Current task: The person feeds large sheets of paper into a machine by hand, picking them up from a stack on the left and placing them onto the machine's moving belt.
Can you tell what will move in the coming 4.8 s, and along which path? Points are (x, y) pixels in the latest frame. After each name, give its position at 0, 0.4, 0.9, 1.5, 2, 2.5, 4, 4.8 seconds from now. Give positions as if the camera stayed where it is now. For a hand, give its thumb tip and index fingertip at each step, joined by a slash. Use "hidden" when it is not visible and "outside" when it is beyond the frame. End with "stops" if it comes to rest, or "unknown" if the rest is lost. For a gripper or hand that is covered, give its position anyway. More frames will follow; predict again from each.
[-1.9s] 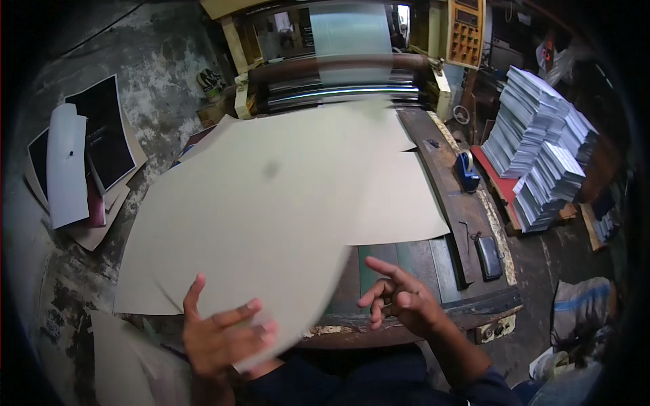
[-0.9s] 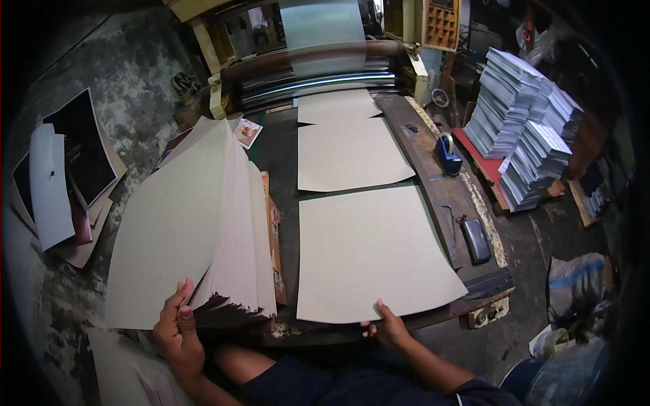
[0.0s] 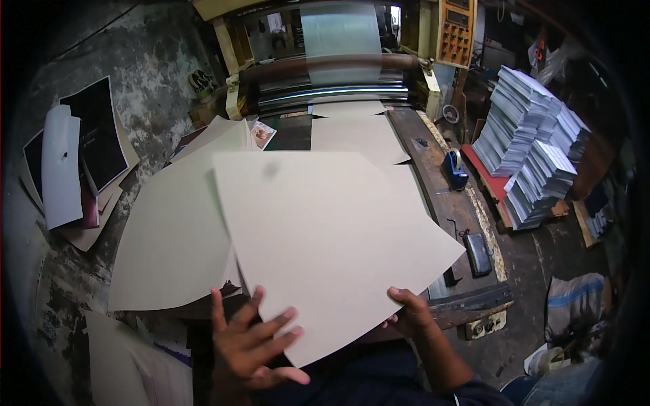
large beige paper sheet: (325, 244) (372, 283) (377, 289) (372, 253) (378, 152) stops
large beige paper sheet: (173, 233) (173, 233) (173, 233) (180, 219) (270, 231) (368, 279) (378, 248) (363, 164)
large beige paper sheet: hidden hidden hidden hidden hidden (186, 221) (195, 220) (378, 250)
left hand: (314, 378)/(296, 332) (222, 290)/(208, 274) (207, 288)/(205, 282) (188, 279)/(197, 296) (250, 359)/(261, 334) (232, 290)/(206, 281) (184, 285)/(198, 275) (295, 396)/(295, 370)
right hand: (395, 289)/(381, 293) (384, 333)/(375, 340) (386, 352)/(373, 355) (393, 315)/(383, 315) (420, 295)/(396, 278) (390, 326)/(383, 331) (394, 303)/(379, 309) (425, 315)/(389, 286)

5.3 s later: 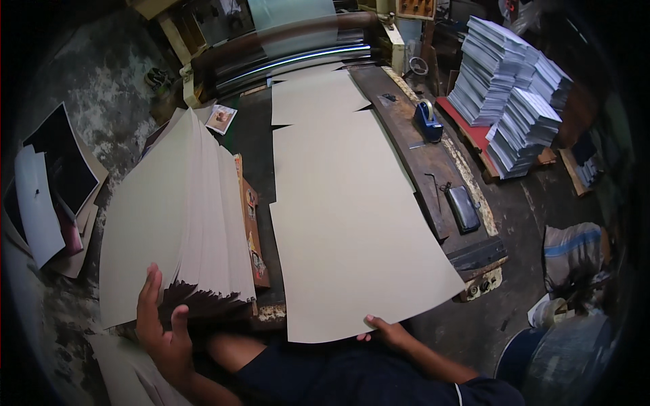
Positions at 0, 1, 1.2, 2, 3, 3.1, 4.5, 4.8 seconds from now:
large beige paper sheet: (357, 261) (329, 224) (311, 140) stops
large beige paper sheet: (150, 218) (148, 223) (147, 222) (321, 230) (353, 251) (353, 247) (307, 152) (307, 152)
large beige paper sheet: hidden hidden hidden (138, 225) (138, 225) (138, 225) (336, 256) (354, 266)
left hand: (178, 298)/(161, 275) (150, 287)/(164, 302) (148, 286)/(163, 301) (249, 350)/(250, 328) (164, 292)/(163, 279) (164, 292)/(163, 280) (192, 330)/(164, 289) (177, 294)/(164, 274)
right hand: (369, 314)/(359, 321) (367, 283)/(357, 288) (375, 279)/(372, 270) (383, 270)/(375, 272) (372, 313)/(359, 318) (371, 310)/(359, 314) (379, 305)/(372, 309) (378, 319)/(368, 323)

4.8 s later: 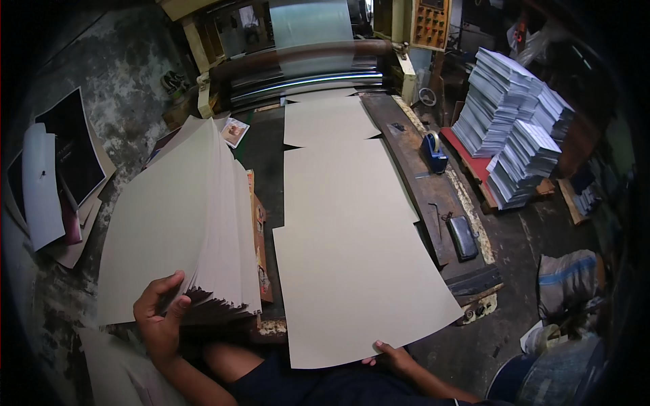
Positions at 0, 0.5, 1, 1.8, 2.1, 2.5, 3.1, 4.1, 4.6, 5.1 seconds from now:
large beige paper sheet: (361, 287) (362, 282) (360, 253) (296, 98) (296, 98) (296, 98) (296, 98) (296, 98) (296, 98) hidden
large beige paper sheet: (160, 223) (159, 219) (159, 225) (175, 218) (175, 215) (205, 202) (351, 261) (297, 111) stops
large beige paper sheet: hidden hidden hidden hidden hidden hidden (165, 224) (140, 230) (236, 243) (352, 274)
left hand: (192, 299)/(178, 278) (164, 281)/(171, 275) (174, 275)/(174, 271) (167, 274)/(172, 300) (166, 273)/(177, 293) (171, 336)/(190, 310) (200, 318)/(177, 279) (154, 275)/(163, 272) (237, 355)/(241, 349) (196, 306)/(179, 274)
right hand: (377, 340)/(367, 343) (376, 341)/(364, 345) (378, 307)/(363, 315) (543, 394)/outside outside (372, 280)/(332, 272) (366, 318)/(362, 324) (368, 268)/(367, 266) (391, 268)/(361, 248) (369, 321)/(364, 326)

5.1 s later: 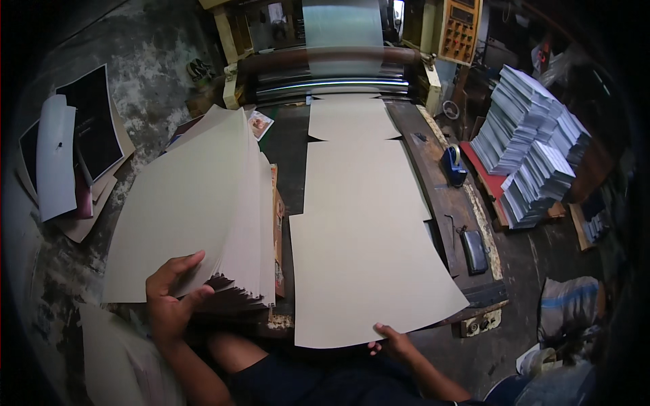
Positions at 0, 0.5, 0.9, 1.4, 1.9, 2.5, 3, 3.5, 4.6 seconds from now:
large beige paper sheet: (368, 276) (372, 273) (370, 243) (360, 182) stops
large beige paper sheet: (178, 208) (174, 208) (174, 203) (295, 222) (370, 281) (369, 286) (366, 262) (341, 144) (341, 144)
large beige paper sheet: hidden hidden hidden (179, 206) (179, 206) (179, 206) (175, 203) (225, 202) (368, 283)
left hand: (216, 292)/(199, 259) (190, 265)/(197, 269) (141, 258)/(158, 257) (243, 342)/(256, 336) (219, 298)/(207, 273) (197, 276)/(199, 263) (180, 261)/(188, 269) (200, 310)/(215, 309) (205, 283)/(196, 266)
right hand: (377, 324)/(371, 329) (376, 328)/(367, 333) (383, 292)/(370, 299) (414, 292)/(380, 278) (384, 328)/(375, 332) (381, 344)/(370, 347) (387, 312)/(372, 319) (405, 297)/(390, 294) (386, 351)/(378, 354)

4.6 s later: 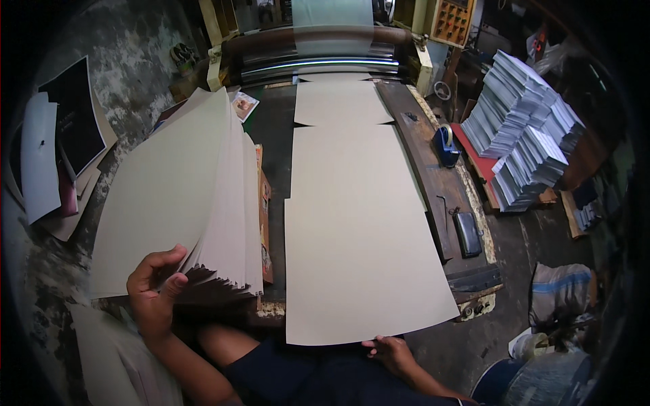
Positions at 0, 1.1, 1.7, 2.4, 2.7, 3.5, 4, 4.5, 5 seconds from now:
large beige paper sheet: (361, 269) (346, 163) (346, 163) (346, 163) (346, 163) (346, 163) (346, 163) (346, 163) hidden
large beige paper sheet: (162, 193) (162, 192) (348, 250) (364, 284) (363, 274) (263, 110) stops
bundle of beige paper sheets: hidden hidden (167, 198) (167, 198) (167, 198) (145, 193) (151, 201) (137, 200) (159, 196)
left hand: (186, 276)/(177, 258) (150, 267)/(163, 252) (256, 331)/(233, 297) (207, 264)/(188, 248) (205, 262)/(187, 248) (151, 252)/(163, 246) (175, 253)/(176, 257) (200, 258)/(182, 255) (106, 249)/(124, 248)
right hand: (380, 337)/(372, 340) (387, 291)/(379, 291) (394, 298)/(384, 300) (379, 340)/(366, 344) (378, 337)/(364, 341) (381, 284)/(365, 283) (172, 91)/(175, 98) (258, 140)/(264, 128) (375, 184)/(374, 181)

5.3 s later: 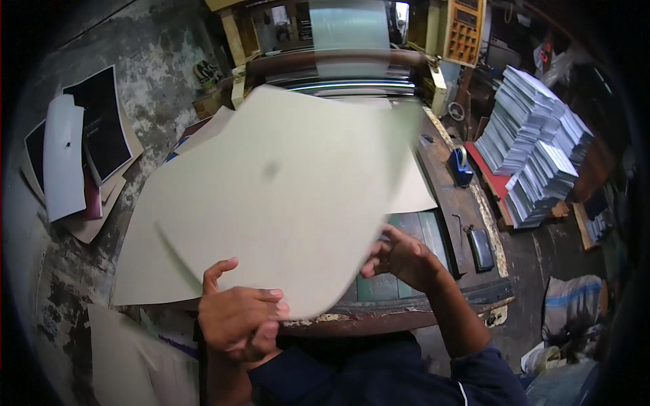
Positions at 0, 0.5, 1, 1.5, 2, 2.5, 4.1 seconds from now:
large beige paper sheet: (284, 198) (380, 257) (380, 230) (376, 206) stops
large beige paper sheet: hidden (194, 205) (197, 205) (175, 195) (351, 221) (384, 273) (413, 169)
large beige paper sheet: hidden hidden hidden hidden (192, 208) (192, 208) (359, 232)
left hand: (269, 316)/(272, 312) (248, 292)/(229, 259) (207, 263)/(214, 276) (155, 270)/(163, 255) (293, 327)/(266, 284) (234, 279)/(227, 263) (283, 323)/(267, 298)
right hand: (413, 239)/(368, 235) (380, 309)/(373, 313) (384, 274)/(372, 281) (384, 251)/(378, 254) (393, 271)/(385, 272) (387, 326)/(380, 330) (397, 290)/(387, 292)

